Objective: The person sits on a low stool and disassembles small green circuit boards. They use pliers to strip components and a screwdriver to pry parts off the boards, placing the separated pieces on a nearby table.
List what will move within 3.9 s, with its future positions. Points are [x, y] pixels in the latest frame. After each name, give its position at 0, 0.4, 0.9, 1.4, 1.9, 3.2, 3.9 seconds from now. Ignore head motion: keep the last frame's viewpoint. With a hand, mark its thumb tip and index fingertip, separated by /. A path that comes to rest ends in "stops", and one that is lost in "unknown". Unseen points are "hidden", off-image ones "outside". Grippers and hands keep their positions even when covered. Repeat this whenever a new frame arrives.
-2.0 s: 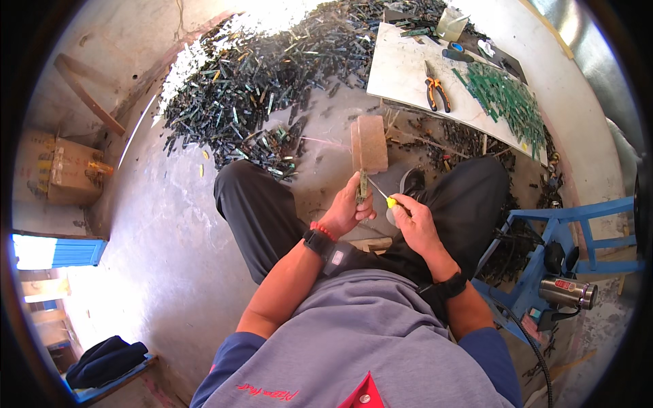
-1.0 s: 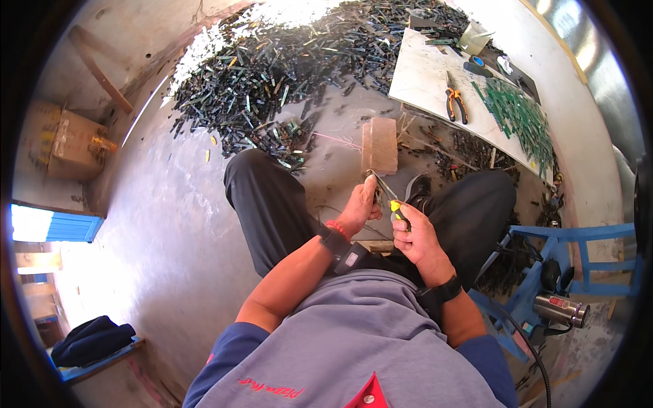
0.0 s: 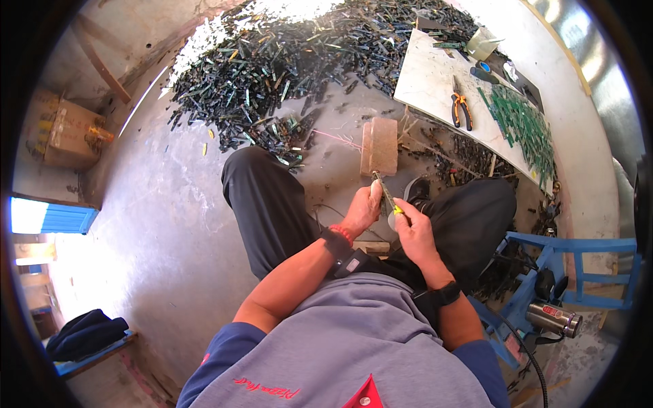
yellow-handled screwdriver: [397, 209] [403, 211] [492, 139] [482, 107] stops
narrow green circuit board: [381, 191] [378, 192] [374, 188] [369, 189] [382, 199] [385, 172] [377, 176]
black plastic casing strip: [381, 197] [378, 198] [373, 193] [368, 195] [379, 205] [381, 176] [380, 197]
left hand: [379, 179]/[381, 203] [381, 187]/[382, 204] [370, 177]/[374, 201] [362, 178]/[374, 197] [382, 188]/[384, 206] [361, 168]/[376, 200] [372, 171]/[369, 204]
right hand: [399, 214]/[396, 199] [407, 216]/[398, 204] [490, 145]/[496, 137] [457, 122]/[456, 115] [389, 202]/[385, 183] [393, 188]/[393, 192] [384, 191]/[383, 201]

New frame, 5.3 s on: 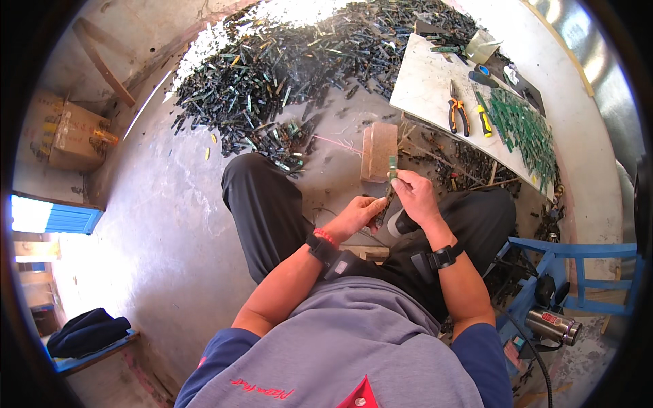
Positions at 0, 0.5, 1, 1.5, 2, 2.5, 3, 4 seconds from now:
narrow green circuit board: [393, 171] [386, 167] [382, 201] [382, 189] [408, 165] [411, 161] [408, 172] [409, 185]
black plastic casing strip: [383, 207] [381, 202] [380, 210] [379, 208] [385, 193] [385, 192] [384, 192] [376, 191]
left hand: [385, 200]/[383, 218] [383, 196]/[377, 215] [386, 202]/[383, 215] [386, 199]/[378, 217] [385, 199]/[379, 215] [383, 199]/[377, 215] [383, 200]/[376, 217] [371, 192]/[367, 211]
right hand: [396, 180]/[395, 176] [401, 173]/[392, 189] [395, 180]/[392, 186] [392, 191]/[392, 177] [399, 177]/[400, 172] [418, 167]/[403, 168] [414, 168]/[400, 171] [406, 187]/[402, 180]

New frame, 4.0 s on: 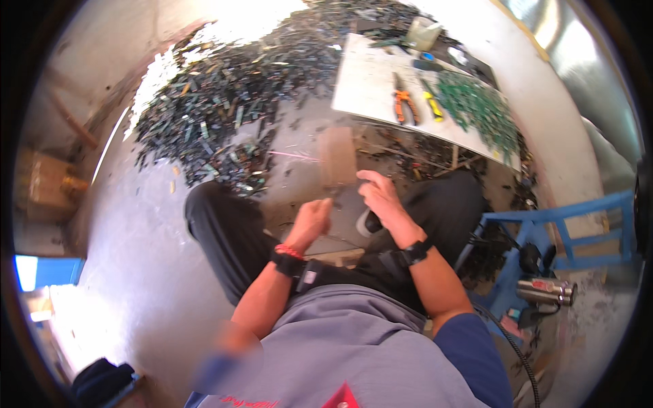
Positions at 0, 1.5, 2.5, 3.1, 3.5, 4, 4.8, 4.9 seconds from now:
narrow green circuit board: [366, 184] [394, 196] [344, 187] [348, 190] [350, 189] stops
left hand: [330, 199]/[330, 218] [333, 195]/[340, 220] [346, 204]/[346, 223] [348, 205]/[344, 222] [346, 205]/[351, 219] [344, 203]/[345, 223] [344, 202]/[347, 221] [341, 199]/[347, 219]
right hand: [364, 186]/[359, 180] [406, 164]/[404, 152] [367, 166]/[353, 164] [349, 188]/[344, 183] [350, 189]/[343, 183] [352, 186]/[343, 181] [359, 183]/[349, 179] [360, 182]/[351, 177]

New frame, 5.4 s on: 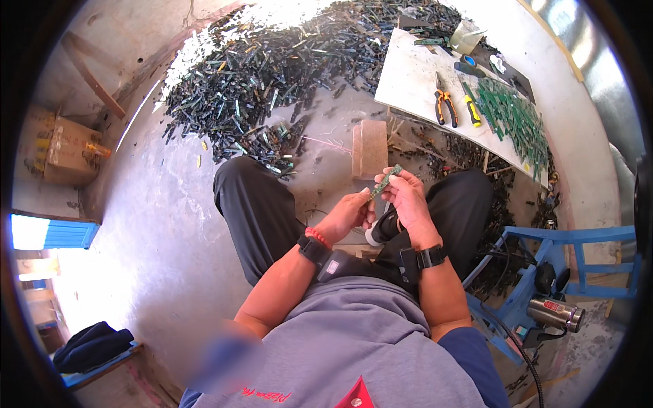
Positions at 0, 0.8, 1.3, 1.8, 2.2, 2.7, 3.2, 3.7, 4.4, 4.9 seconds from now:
orange and black pliers: [443, 99] [443, 99] [443, 99] [443, 99] [443, 99] [443, 99] [443, 99] [445, 98] [402, 203] [391, 202]
narrow green circuit board: [385, 183] [385, 178] [382, 178] [381, 177] [382, 177] [382, 180] [382, 179] [373, 176] [370, 166] [369, 166]
left hand: [366, 189]/[372, 209] [373, 193]/[374, 213] [367, 188]/[371, 208] [368, 188]/[370, 208] [367, 188]/[370, 208] [369, 189]/[369, 208] [367, 189]/[368, 208] [363, 185]/[364, 208] [360, 177]/[366, 199] [361, 178]/[364, 201]
right hand: [393, 176]/[386, 170] [392, 177]/[382, 169] [389, 175]/[381, 174] [386, 174]/[381, 176] [387, 174]/[383, 177] [387, 175]/[378, 180] [456, 130]/[467, 127] [437, 107]/[454, 113] [400, 225]/[400, 215] [396, 221]/[404, 197]

